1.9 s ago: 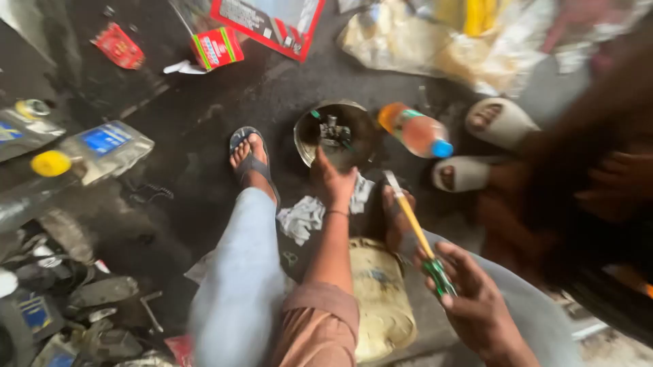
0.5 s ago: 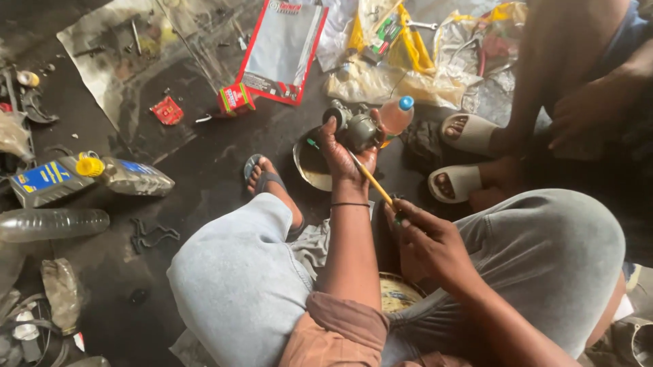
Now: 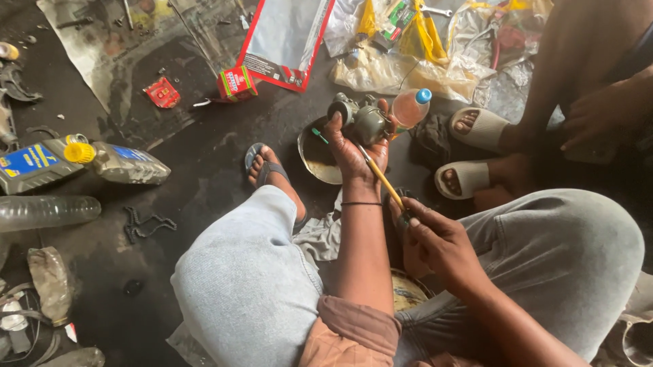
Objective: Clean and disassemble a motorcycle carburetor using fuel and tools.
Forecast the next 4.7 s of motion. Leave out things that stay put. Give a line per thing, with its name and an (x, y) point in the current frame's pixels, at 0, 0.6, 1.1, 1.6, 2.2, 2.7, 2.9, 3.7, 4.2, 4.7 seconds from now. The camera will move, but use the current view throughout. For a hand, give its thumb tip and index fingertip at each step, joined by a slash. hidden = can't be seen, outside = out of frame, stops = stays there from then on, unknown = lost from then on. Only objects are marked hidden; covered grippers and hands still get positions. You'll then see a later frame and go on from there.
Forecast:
green-handled screwdriver with yellow shaft: (393, 194) (395, 188) (403, 184) (398, 187) (406, 175) (408, 168) (411, 168) (402, 180) (414, 178) (409, 177)
metal carburetor body: (355, 113) (355, 123) (348, 120) (346, 112) (339, 112) (340, 111) (339, 111) (337, 114) (330, 117) (332, 117)
round metal carburetor float bowl: (369, 124) (368, 131) (362, 129) (361, 121) (353, 122) (355, 120) (353, 120) (352, 123) (343, 130) (345, 130)
left hand: (335, 114)/(348, 97) (343, 118)/(357, 113) (340, 117)/(348, 111) (336, 109)/(343, 100) (328, 108)/(335, 101) (327, 107)/(334, 100) (326, 107)/(334, 100) (326, 110)/(332, 103) (311, 121)/(318, 103) (311, 125)/(326, 99)
right hand: (413, 224)/(406, 201) (416, 210)/(401, 199) (422, 212)/(417, 188) (426, 207)/(409, 197) (452, 189)/(437, 190) (460, 187)/(451, 177) (442, 198)/(458, 173) (435, 197)/(438, 178) (432, 207)/(427, 192) (429, 200)/(420, 191)

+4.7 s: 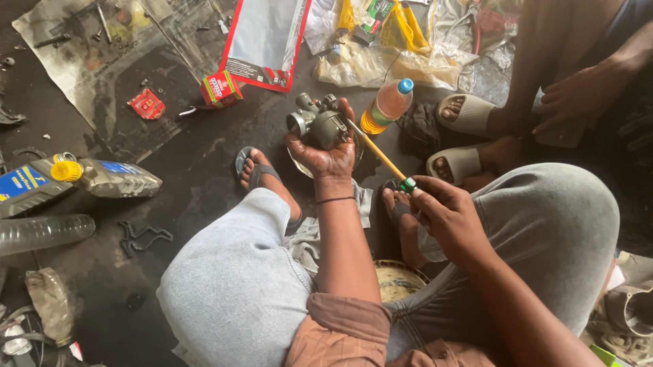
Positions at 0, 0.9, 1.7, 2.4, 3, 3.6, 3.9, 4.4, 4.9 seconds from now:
green-handled screwdriver with yellow shaft: (395, 170) (393, 170) (394, 167) (401, 159) (404, 154) (398, 156) (403, 159) (405, 169) (408, 179)
metal carburetor body: (313, 116) (320, 119) (316, 120) (314, 123) (312, 123) (309, 123) (313, 120) (315, 119) (338, 128)
round metal carburetor float bowl: (328, 128) (335, 131) (330, 132) (330, 133) (327, 132) (324, 134) (329, 128) (333, 129) (353, 141)
left hand: (292, 126)/(305, 99) (298, 123)/(305, 102) (293, 124)/(309, 106) (296, 129)/(304, 108) (294, 128)/(301, 107) (290, 129)/(300, 109) (293, 124)/(299, 102) (299, 124)/(310, 102) (321, 131)/(333, 111)
right hand: (416, 192)/(407, 183) (405, 197)/(405, 175) (410, 197)/(412, 170) (450, 168)/(436, 168) (455, 168)/(444, 163) (445, 178)/(434, 171) (443, 184)/(445, 167) (417, 197)/(427, 173) (411, 170)/(405, 185)

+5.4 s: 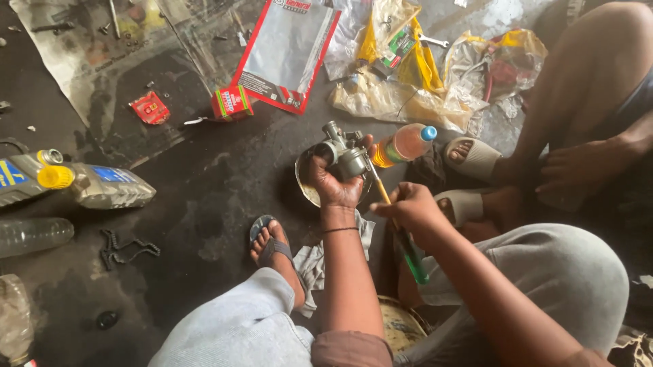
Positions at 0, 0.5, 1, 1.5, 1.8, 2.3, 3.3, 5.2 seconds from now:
green-handled screwdriver with yellow shaft: (393, 214) (393, 192) (395, 196) (370, 179) (374, 175) (372, 177) (448, 150) (402, 166)
metal carburetor body: (339, 148) (342, 161) (322, 159) (351, 149) (351, 149) (341, 149) (362, 153) (327, 147)
round metal carburetor float bowl: (352, 163) (353, 179) (334, 173) (341, 170) (345, 168) (353, 165) (370, 174) (349, 169)
left hand: (323, 153)/(338, 130) (327, 168)/(343, 147) (317, 157)/(320, 146) (332, 161)/(338, 151) (340, 158)/(340, 144) (335, 156)/(332, 142) (347, 162)/(361, 147) (315, 157)/(340, 139)
right hand: (373, 206)/(390, 204) (372, 167)/(371, 178) (381, 167)/(377, 177) (356, 174)/(362, 167) (353, 175)/(364, 169) (359, 178)/(364, 177) (444, 137)/(433, 165) (359, 162)/(364, 152)

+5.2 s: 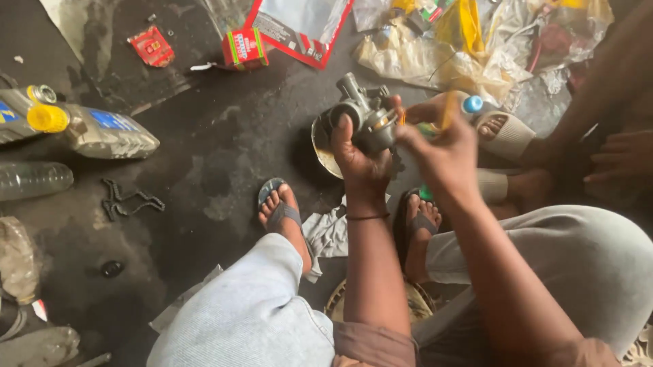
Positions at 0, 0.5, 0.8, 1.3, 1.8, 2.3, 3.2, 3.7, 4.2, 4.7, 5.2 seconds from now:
green-handled screwdriver with yellow shaft: (442, 138) (422, 136) (391, 154) (383, 151) (406, 172) (391, 195) (385, 142) (387, 148) (365, 149) (379, 158) (399, 165)
metal carburetor body: (357, 108) (329, 114) (306, 127) (316, 139) (333, 144) (347, 148) (358, 140) (334, 147) (338, 145) (328, 150) (341, 150)
round metal carburetor float bowl: (379, 136) (385, 148) (382, 148) stops
orange carburetor float: (382, 121) (344, 124) (318, 135) (325, 148) (339, 156) (354, 158) (347, 158) (343, 158) (351, 154) (355, 163) hidden
left hand: (344, 118)/(373, 99) (296, 130)/(332, 103) (285, 132)/(298, 119) (304, 140)/(310, 135) (322, 146)/(326, 143) (335, 148)/(342, 144) (348, 138)/(358, 137) (331, 145)/(329, 141) (337, 146)/(323, 139) (321, 153)/(327, 144) (325, 150)/(335, 141)
right hand: (392, 128)/(399, 117) (386, 156)/(390, 128) (370, 162)/(383, 145) (375, 158)/(385, 157) (410, 186)/(405, 172) (402, 212)/(394, 191) (373, 159)/(375, 152) (381, 161)/(381, 157) (348, 168)/(359, 152) (362, 171)/(372, 158) (385, 173)/(394, 178)

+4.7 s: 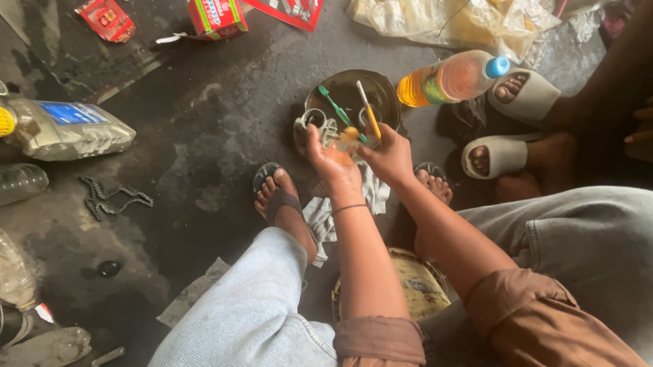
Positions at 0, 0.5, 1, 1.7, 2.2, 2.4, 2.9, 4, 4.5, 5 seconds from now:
green-handled screwdriver with yellow shaft: (375, 131) (400, 135) (414, 104) (500, 192) (468, 198) (460, 191) (446, 171) (431, 214) (438, 225) (435, 221)
metal carburetor body: (317, 126) (331, 126) (339, 123) (320, 103) (349, 92) (360, 94) (329, 111) (356, 115) (354, 115) (357, 120)
left hand: (309, 131)/(317, 119) (312, 128)/(323, 116) (316, 130)/(330, 113) (278, 114)/(319, 103) (304, 106)/(351, 87) (319, 113)/(366, 87) (295, 115)/(323, 102) (319, 114)/(345, 93) (326, 114)/(347, 92) (329, 115)/(347, 93)
right hand: (357, 147)/(368, 130) (384, 146)/(395, 150) (408, 105)/(407, 109) (546, 247)/(545, 222) (519, 249)/(518, 215) (499, 220)/(487, 205) (538, 203)/(524, 191) (451, 252)/(441, 221) (461, 250)/(436, 227) (453, 256)/(447, 224)

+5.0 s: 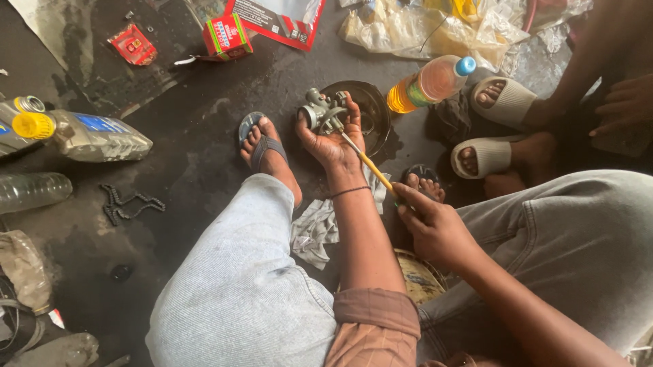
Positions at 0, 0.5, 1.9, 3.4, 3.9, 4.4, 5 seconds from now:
metal carburetor body: (322, 113) (325, 113) (318, 127) (320, 129) (315, 129) stops
left hand: (300, 109)/(314, 95) (303, 111)/(317, 97) (294, 127)/(305, 111) (298, 131)/(310, 113) (294, 135)/(305, 112) stops
right hand: (403, 209)/(399, 188) (406, 201)/(389, 186) (404, 211)/(401, 193) (390, 207)/(385, 179) (398, 208)/(391, 188) (399, 207)/(392, 189) (402, 209)/(397, 185)

